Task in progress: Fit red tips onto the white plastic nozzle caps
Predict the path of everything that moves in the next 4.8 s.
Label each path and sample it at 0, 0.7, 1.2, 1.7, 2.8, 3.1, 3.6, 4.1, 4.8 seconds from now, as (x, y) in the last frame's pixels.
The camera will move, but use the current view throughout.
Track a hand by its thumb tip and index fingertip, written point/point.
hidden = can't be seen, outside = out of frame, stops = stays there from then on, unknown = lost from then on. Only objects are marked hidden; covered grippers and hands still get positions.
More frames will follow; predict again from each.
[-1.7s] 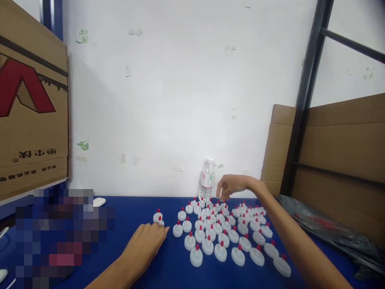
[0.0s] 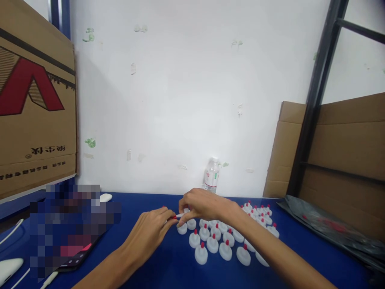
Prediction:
white plastic nozzle cap: (185, 214) (177, 204) (176, 204) (194, 206) hidden hidden hidden hidden hidden
white nozzle cap with red tip: hidden hidden hidden (164, 222) (187, 213) hidden hidden hidden hidden
left hand: (175, 218)/(175, 224) (174, 205)/(173, 222) (175, 203)/(170, 223) (164, 205)/(166, 202) (187, 201)/(185, 196) (196, 202)/(194, 196) (197, 202)/(195, 196) (194, 201)/(196, 196) (187, 197)/(189, 193)
right hand: (176, 227)/(185, 219) (168, 220)/(170, 203) (167, 223)/(169, 204) (191, 208)/(194, 202) (260, 187)/(250, 200) (246, 190)/(235, 201) (237, 189)/(226, 198) (236, 201)/(237, 204) (240, 205)/(240, 209)

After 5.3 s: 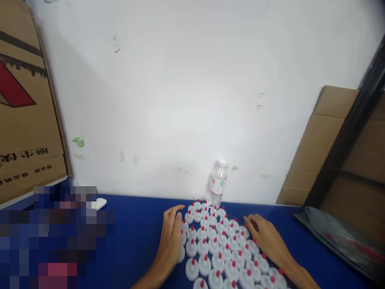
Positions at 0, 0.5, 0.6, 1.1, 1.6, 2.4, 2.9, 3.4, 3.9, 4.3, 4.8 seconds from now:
left hand: (178, 211)/(184, 207) (173, 210)/(182, 212) (174, 210)/(182, 211) (175, 209)/(183, 211) (177, 211)/(184, 213) (178, 213)/(184, 212) (178, 213)/(185, 213) (160, 214)/(166, 214) (160, 217)/(164, 214) (160, 226)/(167, 216) (160, 236)/(167, 222)
right hand: (246, 217)/(247, 227) (246, 217)/(246, 227) (251, 212)/(252, 224) (259, 210)/(261, 222) (265, 208)/(263, 198) (270, 217)/(266, 206) (265, 218)/(260, 206) (258, 222)/(254, 211) (261, 221)/(257, 210) (259, 221)/(254, 210) (260, 221)/(256, 218)

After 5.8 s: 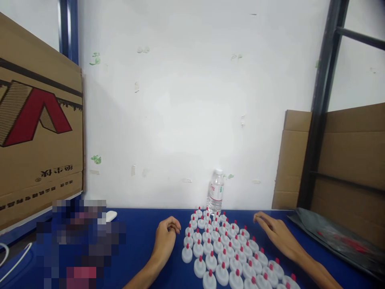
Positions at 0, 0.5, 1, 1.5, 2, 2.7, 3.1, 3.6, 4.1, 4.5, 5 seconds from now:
left hand: (174, 232)/(180, 229) (172, 214)/(173, 230) (171, 222)/(178, 232) (167, 213)/(169, 235) (169, 224)/(176, 217) (170, 224)/(176, 228) (170, 221)/(175, 218) (169, 236)/(175, 217) (169, 233)/(175, 222) (170, 230)/(176, 227) (171, 232)/(177, 229)
right hand: (256, 218)/(253, 223) (264, 212)/(264, 215) (269, 214)/(264, 224) (269, 215)/(267, 231) (274, 220)/(261, 206) (275, 228)/(263, 222) (273, 229)/(263, 226) (273, 231)/(263, 227) stops

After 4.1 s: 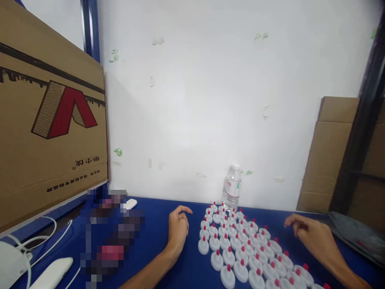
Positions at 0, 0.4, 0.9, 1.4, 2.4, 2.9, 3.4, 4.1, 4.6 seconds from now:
left hand: (186, 224)/(190, 213) (186, 221)/(192, 219) (188, 222)/(193, 221) (188, 223)/(193, 222) (187, 224)/(194, 215) (188, 224)/(194, 214) (193, 214)/(190, 207) (192, 211)/(184, 207) (192, 210)/(185, 207)

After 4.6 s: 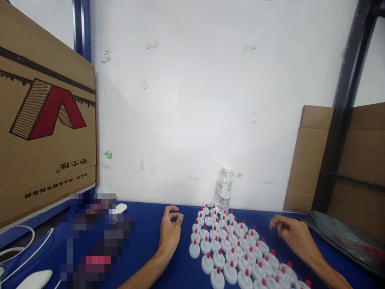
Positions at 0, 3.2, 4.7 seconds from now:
left hand: (184, 213)/(177, 210) (179, 234)/(174, 247) (198, 247)/(196, 263)
right hand: (285, 233)/(272, 229) (203, 280)/(202, 254) (198, 282)/(193, 256)

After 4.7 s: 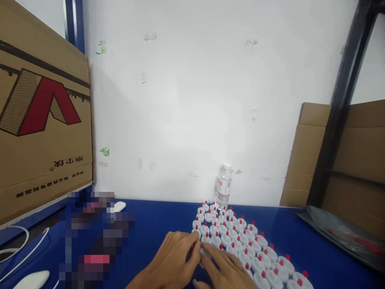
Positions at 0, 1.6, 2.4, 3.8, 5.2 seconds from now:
left hand: (200, 244)/(198, 259) (179, 242)/(176, 248) (180, 222)/(177, 235) (186, 213)/(179, 234) (175, 235)/(176, 241)
right hand: (200, 278)/(195, 253) (213, 266)/(204, 254) (218, 270)/(212, 249) unknown

